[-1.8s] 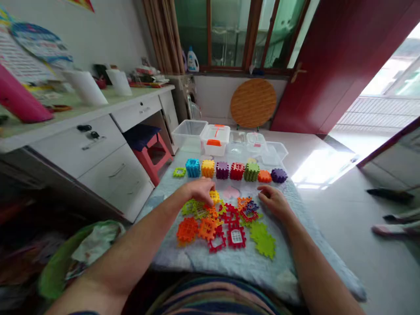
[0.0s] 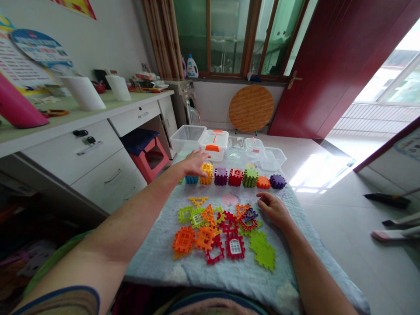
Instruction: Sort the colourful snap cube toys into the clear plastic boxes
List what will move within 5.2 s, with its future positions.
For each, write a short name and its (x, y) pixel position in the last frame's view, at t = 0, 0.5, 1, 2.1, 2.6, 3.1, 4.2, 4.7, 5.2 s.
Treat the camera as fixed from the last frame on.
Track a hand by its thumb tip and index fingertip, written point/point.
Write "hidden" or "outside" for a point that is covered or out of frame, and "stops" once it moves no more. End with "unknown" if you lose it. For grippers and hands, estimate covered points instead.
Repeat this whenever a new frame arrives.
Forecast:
lime tile with white window: (197, 219) (197, 219) (197, 219) (199, 215) (186, 201) (180, 205) stops
lime square frame tile: (186, 215) (186, 215) (186, 215) (186, 215) (186, 215) (186, 215) (177, 205) (176, 214) (176, 216)
orange triangle tile: (209, 214) (208, 218) (213, 202) (219, 201) stops
left hand: (205, 177)/(211, 161) (203, 220)/(213, 213) (207, 204)/(213, 204) (197, 223)/(204, 207) (191, 205)/(193, 202) (175, 199)/(176, 198) (179, 202)/(181, 205) (176, 220)/(178, 206) (172, 225)/(180, 208)

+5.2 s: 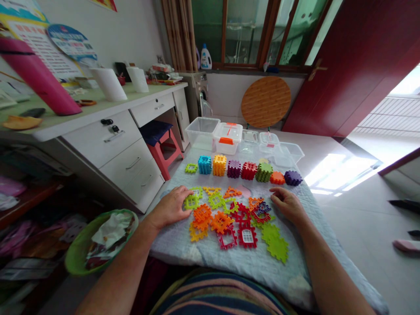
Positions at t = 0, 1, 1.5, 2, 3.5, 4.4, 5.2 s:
lime tile with white window: (196, 192) (197, 192) (190, 176) (190, 164) stops
lime square frame tile: (191, 202) (196, 194) (189, 180) (190, 166) hidden hidden hidden
stack of orange square tiles: (202, 215) (202, 215) (202, 215) (202, 215) (204, 209) (221, 196) (220, 195)
orange square window tile: (221, 222) (221, 222) (221, 222) (221, 222) (221, 222) (221, 222) (215, 201)
left hand: (188, 210)/(195, 196) (196, 199)/(200, 190) (191, 184)/(193, 174) (188, 168)/(192, 161) (205, 217)/(210, 206) (216, 221)/(225, 206) (219, 203)/(216, 188)

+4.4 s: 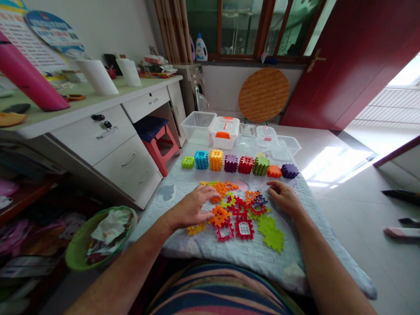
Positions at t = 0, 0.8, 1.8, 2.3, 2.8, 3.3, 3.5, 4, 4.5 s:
orange square window tile: (219, 216) (211, 195) (219, 195) (218, 188) (220, 186) hidden hidden hidden hidden
left hand: (213, 215)/(222, 200) (216, 198)/(213, 183) (217, 202)/(225, 183) (219, 195)/(223, 177) (221, 193)/(219, 174) (215, 185)/(212, 167) (197, 175)/(196, 170) (194, 177)/(196, 175) (193, 178)/(196, 175)
right hand: (268, 190)/(266, 186) (268, 190)/(266, 187) (268, 189)/(266, 186) (268, 190)/(265, 187) (268, 190)/(265, 187) (257, 192)/(253, 187) (233, 190)/(227, 181) (219, 196)/(219, 184) (218, 195)/(217, 182)

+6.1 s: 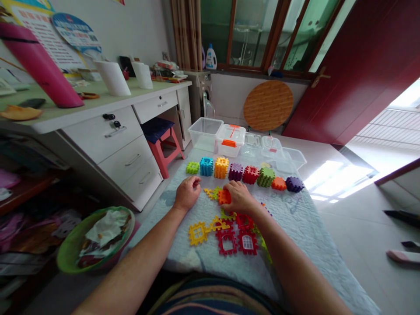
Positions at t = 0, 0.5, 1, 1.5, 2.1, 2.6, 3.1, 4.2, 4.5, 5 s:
stack of orange square tiles: (224, 197) (230, 197) (285, 180) (280, 179) stops
right hand: (222, 206)/(224, 193) (230, 206)/(230, 194) (282, 186)/(282, 177) (280, 185)/(277, 176) (290, 188)/(287, 177) (277, 204)/(271, 200) (274, 204)/(269, 203) (273, 206)/(269, 203) (254, 219)/(250, 206) (238, 211)/(233, 209)

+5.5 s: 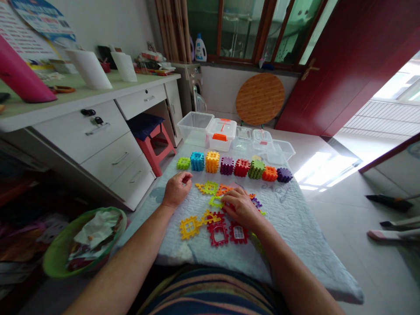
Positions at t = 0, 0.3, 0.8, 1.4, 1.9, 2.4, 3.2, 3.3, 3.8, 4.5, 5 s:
lime square frame tile: (211, 188) (211, 188) (210, 188) (214, 189) (218, 197) (222, 198) (211, 187) (193, 176) (184, 160) stops
lime square frame tile: (217, 202) (226, 192) (225, 199) (219, 198) (220, 201) (221, 201) (210, 191) (192, 180) (184, 162) stops
left hand: (189, 180)/(192, 177) (202, 188)/(203, 180) (208, 189)/(212, 187) (215, 194)/(217, 187) (220, 203)/(223, 189) (224, 207)/(226, 193) (211, 197)/(214, 185) (195, 184)/(196, 175) (179, 165)/(184, 157) (183, 168)/(189, 160) (182, 168)/(188, 162)
right hand: (224, 205)/(220, 204) (235, 193)/(231, 194) (231, 203)/(229, 193) (249, 191)/(248, 183) (269, 195)/(267, 191) stops

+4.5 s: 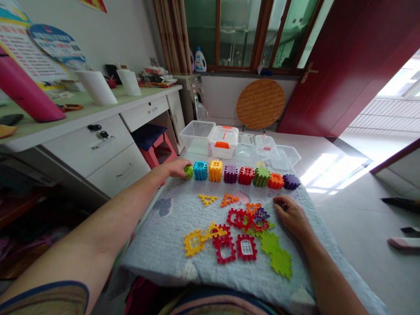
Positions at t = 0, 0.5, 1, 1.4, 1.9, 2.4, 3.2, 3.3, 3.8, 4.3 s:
yellow square window tile: (194, 242) (194, 242) (194, 242) (198, 242) (199, 232) (199, 225) (194, 211) (193, 211) (189, 210) (204, 176)
red square frame tile: (225, 250) (225, 250) (225, 250) (225, 250) (226, 239) (220, 223) stops
yellow triangle tile: (215, 231) (215, 231) (215, 231) (215, 231) (211, 227) (206, 223) stops
solid lime square tile: (281, 263) (281, 263) (281, 263) (282, 264) (280, 242) (277, 227) (296, 250) stops
solid lime square tile: (270, 244) (270, 244) (270, 244) (271, 244) (268, 234) (270, 220) (268, 221) (267, 221) (265, 222) (276, 221)
left hand: (186, 178)/(192, 170) (185, 179)/(191, 171) (187, 179)/(192, 161) (210, 261)/(217, 220) (223, 252)/(226, 228) (207, 240)/(210, 206) (196, 211)/(198, 213) (197, 209)/(199, 206) (191, 220)/(193, 203) (205, 184)/(208, 171)
right hand: (276, 205)/(273, 202) (276, 205)/(273, 202) (274, 207)/(273, 202) (272, 265)/(269, 214) (270, 246)/(267, 223) (269, 226)/(267, 208) (255, 212)/(249, 211) (257, 211)/(251, 211) (266, 207)/(262, 203) (288, 206)/(284, 203)

